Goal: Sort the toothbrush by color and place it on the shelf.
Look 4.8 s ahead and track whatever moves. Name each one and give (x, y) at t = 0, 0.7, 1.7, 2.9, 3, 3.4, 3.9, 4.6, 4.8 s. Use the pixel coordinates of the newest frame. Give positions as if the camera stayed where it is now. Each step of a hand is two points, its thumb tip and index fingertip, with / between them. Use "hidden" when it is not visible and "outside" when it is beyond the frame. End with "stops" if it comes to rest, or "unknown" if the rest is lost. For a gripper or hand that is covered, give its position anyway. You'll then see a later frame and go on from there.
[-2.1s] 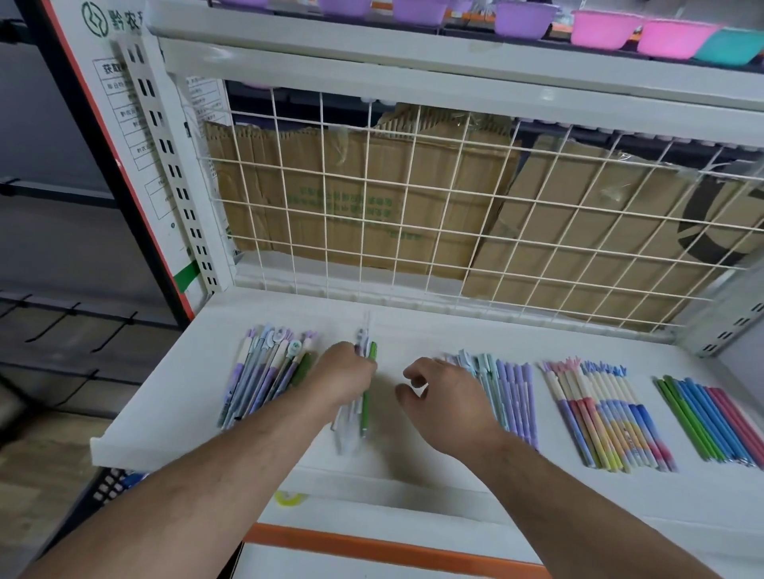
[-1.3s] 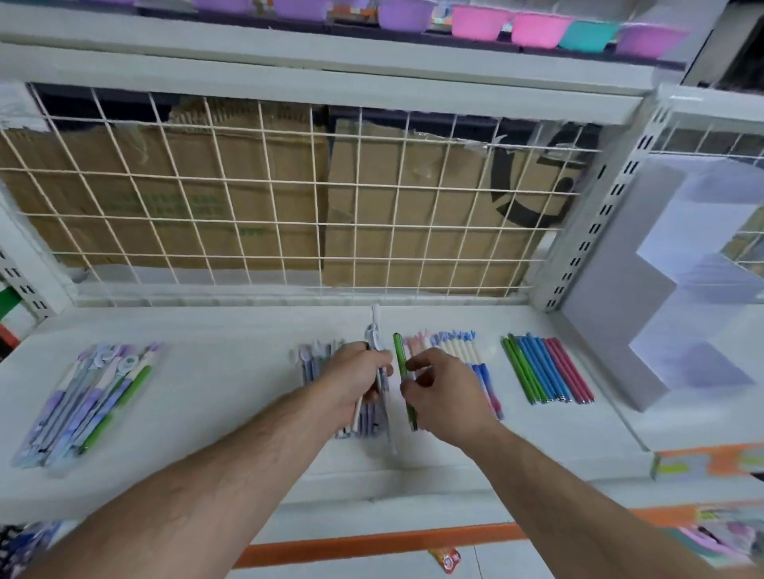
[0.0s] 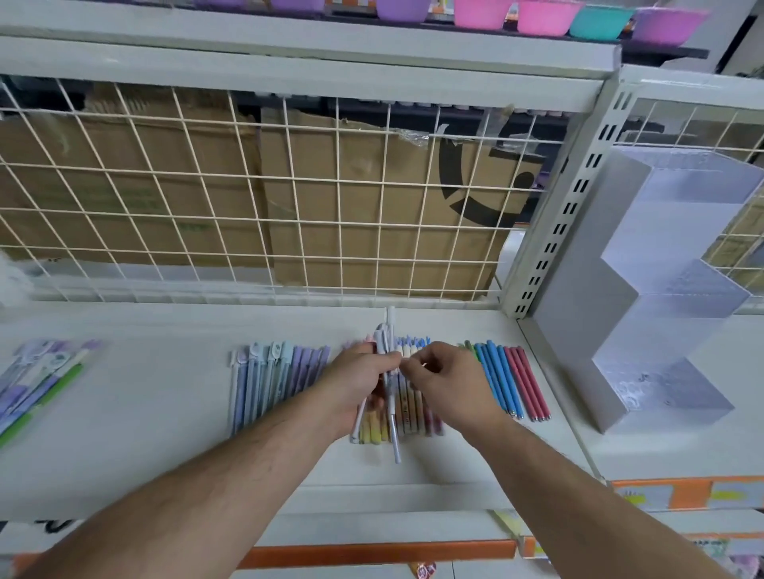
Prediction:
lavender pen: (392, 364) (278, 380) hidden hidden hidden hidden hidden hidden hidden
pale blue pen: (392, 404) (268, 408) (217, 413) (239, 396) (239, 396) hidden hidden hidden hidden
slim white pen: (365, 392) (243, 402) (195, 403) (227, 397) (225, 396) hidden hidden hidden hidden
green pen: (39, 404) (39, 404) (39, 404) (39, 404) (39, 404) (39, 404) (39, 400) (73, 396) (91, 393)
purple and cream pen: (45, 386) (45, 386) (45, 386) (45, 386) (45, 386) (45, 386) (47, 388) (93, 387) (113, 383)
left hand: (401, 355)/(406, 356) (265, 359)/(270, 372) (223, 385)/(228, 383) (236, 365)/(231, 355) (228, 369)/(229, 357) (159, 386)/(160, 364) (42, 396)/(31, 383) (67, 393)/(67, 392) (79, 396)/(86, 387)
right hand: (406, 358)/(410, 369) (284, 400)/(282, 408) (201, 408)/(215, 402) (274, 375)/(269, 384) (271, 375)/(273, 378) (221, 389)/(234, 370) (131, 391)/(152, 363) (138, 387)/(155, 367) (146, 389)/(164, 370)

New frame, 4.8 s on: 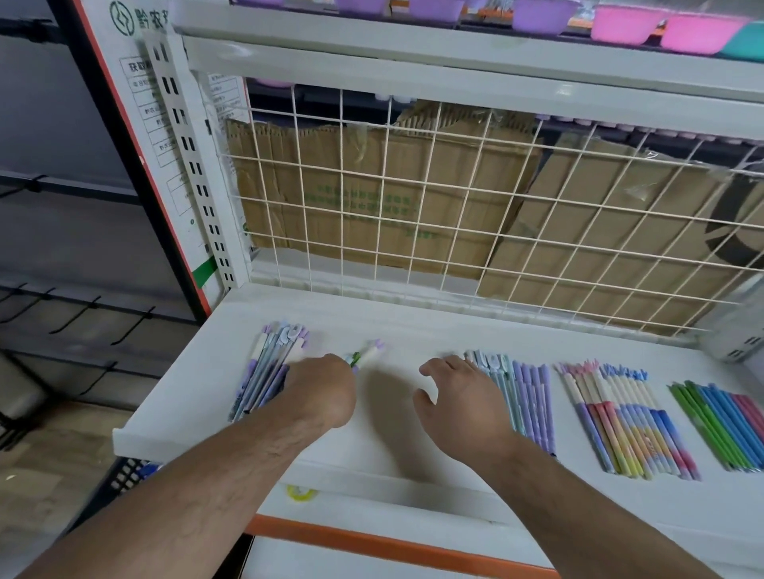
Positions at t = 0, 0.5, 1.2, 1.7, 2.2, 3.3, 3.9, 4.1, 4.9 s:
green pen: (338, 380) (400, 382) (561, 386) (604, 407) (715, 423) (712, 424) hidden hidden hidden
green pen: hidden (395, 381) (546, 383) (583, 401) (636, 413) (730, 423) hidden hidden hidden
purple and cream pen: (349, 372) (408, 346) (542, 357) (575, 379) (631, 388) (674, 390) (674, 387) (664, 387) (461, 363)
pale teal pen: hidden (390, 401) (545, 424) (575, 436) (628, 443) (679, 445) (670, 432) (666, 429) (507, 399)
left hand: (334, 382)/(331, 373) (409, 354)/(405, 376) (552, 385)/(568, 387) (592, 398)/(597, 396) (649, 409)/(648, 410) (691, 411)/(693, 411) (678, 393)/(700, 414) (677, 393)/(698, 403) (454, 367)/(465, 383)
right hand: (419, 388)/(421, 370) (448, 397)/(450, 387) (563, 391)/(563, 388) (594, 404)/(599, 410) (715, 428)/(723, 442) (715, 422)/(725, 417) (709, 415)/(709, 423) (675, 421)/(684, 423) (507, 386)/(506, 380)

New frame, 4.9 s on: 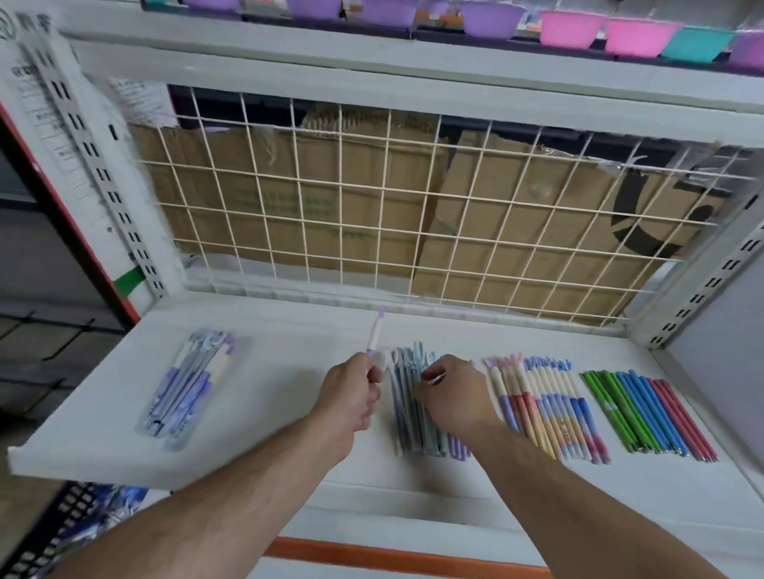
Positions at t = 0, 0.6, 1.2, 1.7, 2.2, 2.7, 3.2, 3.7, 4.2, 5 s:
purple and cream pen: (368, 361) (410, 364) (509, 404) (501, 408) (493, 411) stops
purple and cream pen: hidden hidden hidden hidden hidden hidden hidden (221, 380) (295, 395) (366, 402)
purple and cream pen: hidden hidden hidden hidden hidden hidden hidden (225, 378) (304, 381) (365, 384)
lavender pen: hidden hidden hidden hidden hidden hidden hidden hidden (292, 389) (361, 399)
left hand: (369, 365)/(375, 380) (414, 387)/(417, 382) (469, 392)/(477, 396) (454, 400)/(453, 387) (368, 390)/(363, 366) (236, 383)/(213, 360) (211, 376)/(218, 355) (234, 372)/(230, 374) (311, 363)/(305, 377) (378, 366)/(377, 379)
right hand: (424, 381)/(425, 376) (405, 396)/(420, 380) (519, 414)/(512, 412) (495, 415)/(504, 408) (409, 406)/(410, 385) (316, 392)/(322, 367) (290, 375)/(296, 356) (304, 383)/(307, 365) (385, 379)/(390, 377) (423, 415)/(427, 407)

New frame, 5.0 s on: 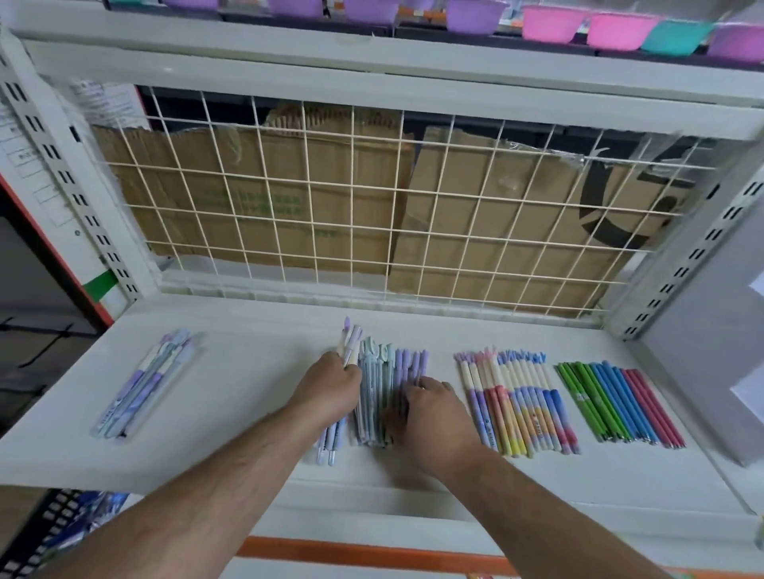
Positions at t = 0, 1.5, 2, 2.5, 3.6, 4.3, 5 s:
purple and cream pen: (338, 400) (417, 396) (441, 403) (469, 406) hidden hidden hidden
purple and cream pen: (337, 382) (391, 379) (420, 380) (406, 383) (429, 389) (466, 410) (470, 403)
lavender pen: (332, 396) (387, 382) (415, 391) (406, 395) (425, 400) (431, 397) (389, 389)
left hand: (350, 363)/(348, 376) (420, 371)/(423, 378) (444, 377)/(445, 376) (438, 380)/(443, 383) (458, 372)/(474, 378) (435, 380)/(453, 385) (368, 376)/(372, 362)
right hand: (397, 411)/(402, 403) (469, 396)/(468, 396) (442, 396)/(448, 381) (475, 389)/(477, 395) (439, 390)/(442, 384) (489, 389)/(490, 393) (392, 386)/(400, 375)

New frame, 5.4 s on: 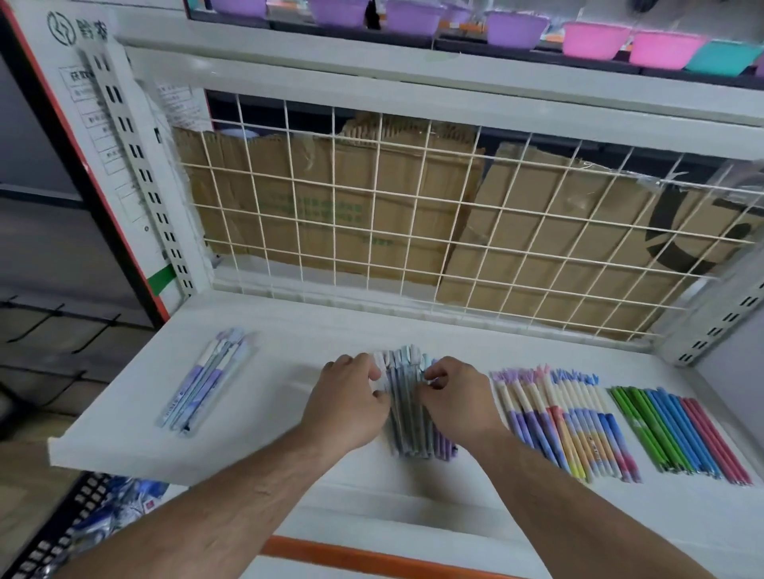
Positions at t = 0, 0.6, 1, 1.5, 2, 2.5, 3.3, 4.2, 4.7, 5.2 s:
pale teal pen: hidden hidden (204, 369) (249, 365) (352, 385) (444, 401) (428, 404) hidden hidden hidden
purple and cream pen: hidden hidden hidden hidden (354, 393) (406, 412) (384, 406) (472, 404) (507, 424) (517, 425)
pale blue pen: hidden hidden hidden hidden hidden hidden (373, 401) (407, 388) (456, 393) (450, 384)
pale blue pen: hidden hidden hidden hidden hidden hidden (375, 415) (406, 412) (444, 421) (435, 422)
purple and cream pen: (212, 382) (212, 382) (206, 371) (249, 358) (333, 368) (398, 389) (366, 392) (399, 390) (443, 398) (436, 403)
left hand: (377, 384)/(376, 369) (285, 378)/(276, 357) (228, 371)/(204, 360) (248, 373)/(246, 364) (365, 360)/(374, 366) (426, 381)/(437, 387) (382, 389)/(395, 378) (417, 387)/(432, 380) (467, 390)/(479, 388) (453, 391)/(474, 393)
right hand: (423, 384)/(425, 379) (338, 366)/(346, 349) (305, 347)/(313, 330) (313, 350)/(316, 340) (368, 362)/(370, 366) (444, 397)/(445, 394) (435, 393)/(430, 391) (475, 400)/(478, 395) (525, 409)/(529, 415) (453, 394)/(458, 380)

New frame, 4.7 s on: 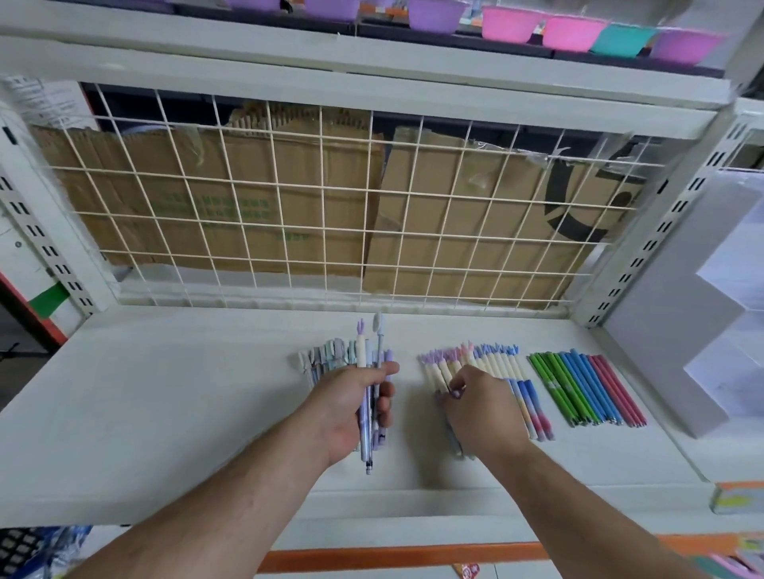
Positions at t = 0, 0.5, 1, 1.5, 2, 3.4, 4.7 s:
pale blue pen: (377, 382) (369, 374) (326, 389) hidden hidden hidden hidden
pale blue pen: (368, 412) (356, 415) (270, 421) (276, 409) (321, 394) hidden hidden
purple and cream pen: (363, 389) (353, 395) (261, 406) (269, 396) (260, 398) (449, 405) (426, 405)
left hand: (387, 378)/(400, 373) (372, 381)/(393, 379) (293, 392)/(297, 391) (299, 371)/(315, 376) (276, 376)/(286, 379) (434, 392)/(430, 369) (298, 397)/(301, 411)
right hand: (446, 388)/(451, 393) (372, 384)/(375, 369) (329, 390)/(326, 384) (289, 398)/(292, 394) (328, 387)/(322, 382) (471, 391)/(472, 397) (324, 394)/(331, 389)

